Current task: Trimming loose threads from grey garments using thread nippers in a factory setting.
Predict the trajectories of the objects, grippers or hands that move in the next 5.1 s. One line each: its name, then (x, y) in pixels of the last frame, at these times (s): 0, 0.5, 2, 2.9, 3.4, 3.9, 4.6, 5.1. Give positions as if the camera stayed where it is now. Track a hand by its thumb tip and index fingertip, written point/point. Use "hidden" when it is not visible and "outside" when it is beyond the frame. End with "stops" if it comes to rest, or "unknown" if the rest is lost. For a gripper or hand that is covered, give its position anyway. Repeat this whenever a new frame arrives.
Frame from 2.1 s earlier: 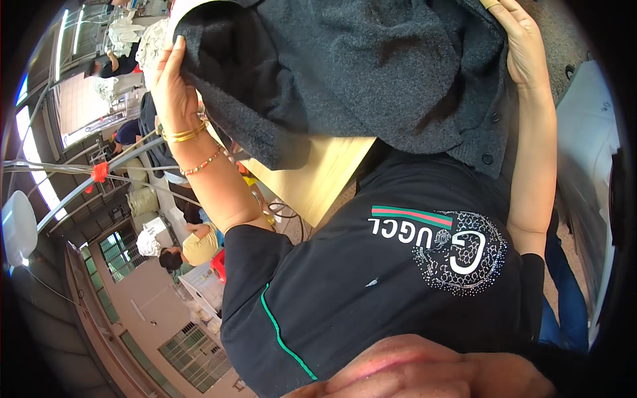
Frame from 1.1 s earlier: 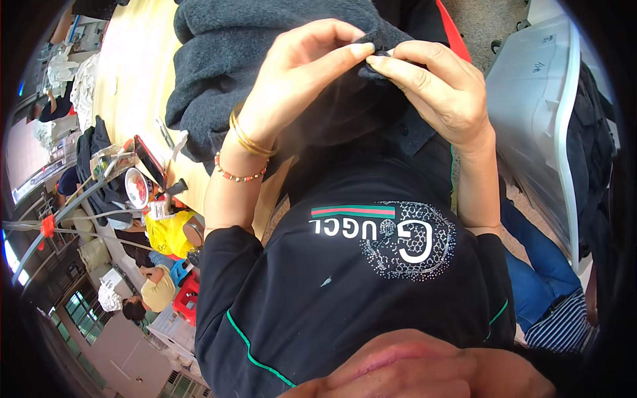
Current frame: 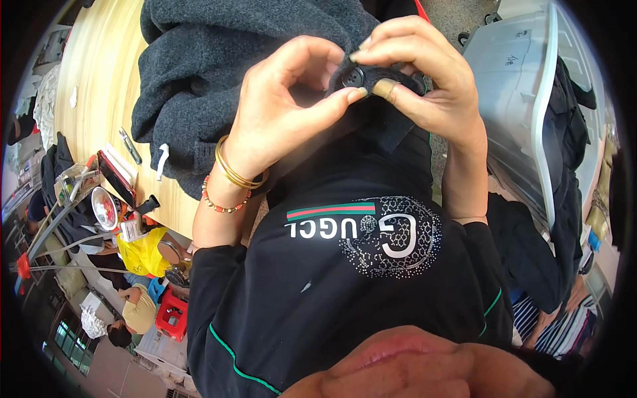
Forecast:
dark grey buttoned cardigan: (244, 70) (237, 84) (235, 81) (263, 97) (286, 84) (319, 103) (262, 75) (250, 70)
left hand: (354, 97)/(342, 62) (346, 103)/(337, 75) (318, 83)/(319, 69) (309, 146)/(311, 121) (278, 110)/(285, 98) (271, 48)/(264, 28) (354, 101)/(358, 67) (339, 90)/(343, 62)
right hand: (385, 81)/(363, 62) (381, 91)/(347, 48) (354, 84)/(350, 71) (416, 77)/(411, 61) (399, 77)/(403, 51) (454, 77)/(472, 60) (386, 94)/(377, 85) (375, 93)/(372, 60)

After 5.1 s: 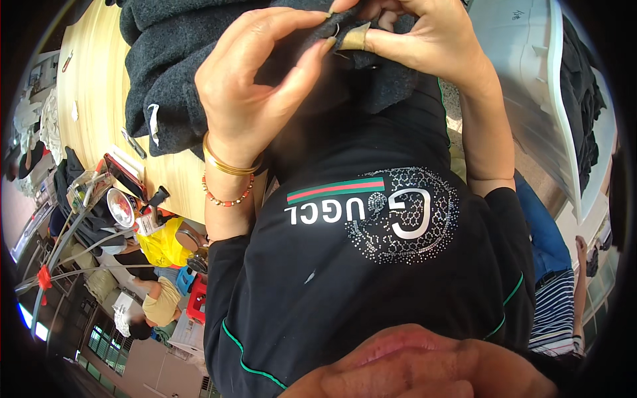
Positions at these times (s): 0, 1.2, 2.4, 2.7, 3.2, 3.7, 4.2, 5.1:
dark grey buttoned cardigan: (214, 45) (280, 50) (288, 40) (227, 27) (205, 54) (209, 56) (215, 54) (255, 44)
left hand: (317, 46)/(313, 16) (251, 41)/(244, 24) (262, 15)/(244, 3) (322, 39)/(318, 24) (330, 54)/(307, 20) (322, 68)/(320, 35) (311, 42)/(318, 31) (236, 119)/(236, 119)
right hand: (355, 42)/(342, 7) (354, 14)/outside (404, 32)/(396, 16) (367, 61)/(353, 45) (360, 43)/(340, 13) (360, 62)/(350, 27) (340, 44)/(340, 24) (423, 11)/outside

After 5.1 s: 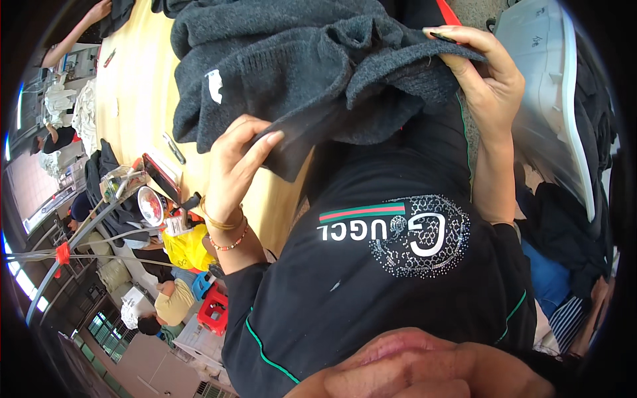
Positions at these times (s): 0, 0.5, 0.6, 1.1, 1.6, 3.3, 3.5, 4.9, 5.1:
dark grey buttoned cardigan: (299, 75) (292, 61) (293, 64) (286, 65) (276, 66) (268, 52) (273, 55) hidden (571, 67)
left hand: (277, 139)/(276, 139) (335, 118)/(323, 110) (355, 114)/(339, 108) (353, 120)/(359, 113) (362, 122)/(357, 89) (346, 104)/(347, 92) (332, 101)/(332, 85) outside outside
right hand: (445, 51)/(444, 31) (376, 182)/(354, 172) (376, 171)/(354, 160) (378, 133)/(362, 127) (377, 116)/(362, 94) (378, 107)/(372, 90) (389, 126)/(377, 111) unknown

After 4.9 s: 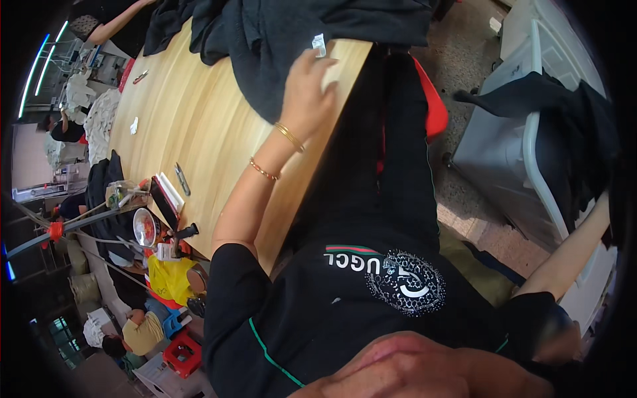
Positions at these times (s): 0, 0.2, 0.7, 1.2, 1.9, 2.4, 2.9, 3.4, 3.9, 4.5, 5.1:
dark grey buttoned cardigan: (567, 124) (501, 103) (520, 112) stops
dark grey buttoned cardigan: (284, 40) (284, 40) (284, 40) (273, 1) outside (237, 90) (250, 87) (236, 101) (221, 152) stops
metal thread nippers: (182, 179) (182, 179) (182, 179) (182, 179) (182, 179) (182, 179) (182, 179) (182, 179) (182, 179) (114, 222) (305, 116)
left hand: (332, 83)/(334, 61) (257, 60)/(251, 33) outside outside outside (111, 190)/(111, 180) (211, 19)/outside (154, 111)/(160, 86) (125, 235)/(122, 231) (124, 219)/(120, 220) (288, 150)/(284, 135)
right hand: (605, 176)/(605, 171) (549, 143)/(547, 139) (391, 158)/(400, 133) (379, 171)/(380, 145) (376, 169)/(375, 146) (375, 167)/(374, 146) (377, 166)/(375, 149) (381, 151)/(383, 127) (368, 120)/(378, 90) (367, 146)/(370, 118) (293, 159)/(273, 124)

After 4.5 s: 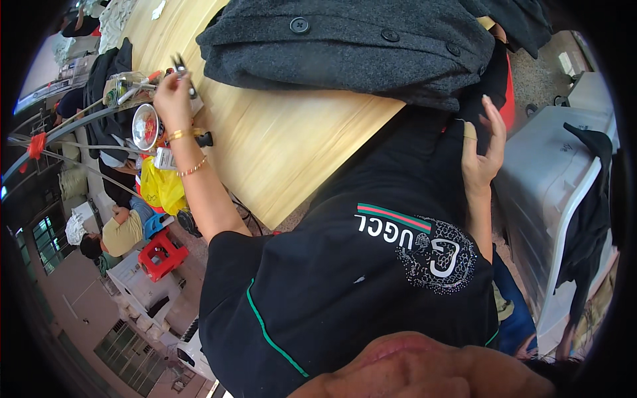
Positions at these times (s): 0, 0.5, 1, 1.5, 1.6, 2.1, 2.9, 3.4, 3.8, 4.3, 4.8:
dark grey buttoned cardigan: (348, 48) (348, 48) (340, 52) (336, 45) (334, 45) (332, 47) (343, 37) (349, 31) (347, 31) (356, 28) (362, 33)
metal thread nippers: (181, 72) (424, 59) (406, 50) (387, 34) (372, 31) (344, 26) (442, 59) (431, 55) (423, 53) (478, 62) (494, 87)
left hand: (191, 72)/(186, 72) (413, 82)/(418, 66) (295, 62)/(296, 49) (300, 30)/(333, 43) (297, 31)/(333, 42) (304, 34)/(336, 41) (373, 42)/(379, 68) (378, 37)/(393, 65) (379, 40)/(393, 69) (388, 39)/(407, 48) (443, 48)/(450, 58)
right hand: (471, 123)/(488, 103) (413, 93)/(410, 50) (428, 63)/(406, 39) (387, 54)/(384, 25) (377, 52)/(371, 23) (358, 41)/(350, 18) (437, 75)/(441, 52) (428, 75)/(433, 50) (422, 73)/(424, 49) (477, 77)/(475, 55) (489, 103)/(493, 84)

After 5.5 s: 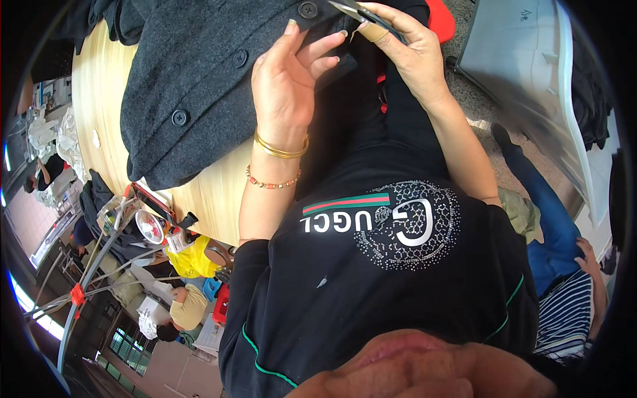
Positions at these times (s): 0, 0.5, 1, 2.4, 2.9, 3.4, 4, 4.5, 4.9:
dark grey buttoned cardigan: (214, 75) (229, 64) (232, 61) (233, 71) (229, 74) (226, 88) (226, 88) (194, 119) (214, 94)
metal thread nippers: (364, 16) (419, 23) (426, 27) (406, 20) (418, 24) (413, 14) (139, 182) (149, 185) (155, 190)
left hand: (284, 24)/(312, 18) outside (350, 1)/(361, 3) (358, 10)/(372, 10) (361, 7)/(379, 16) (387, 21)/(392, 13) (163, 156)/(174, 134) (151, 179)/(145, 180) (185, 163)/(175, 153)
right hand: (362, 29)/(356, 7) (415, 36)/(412, 15) (412, 39)/(417, 15) (401, 32)/(405, 10) (412, 33)/(414, 12) (412, 27)/(416, 5) (303, 103)/(267, 54) (209, 117)/(173, 120) (188, 56)/(177, 55)

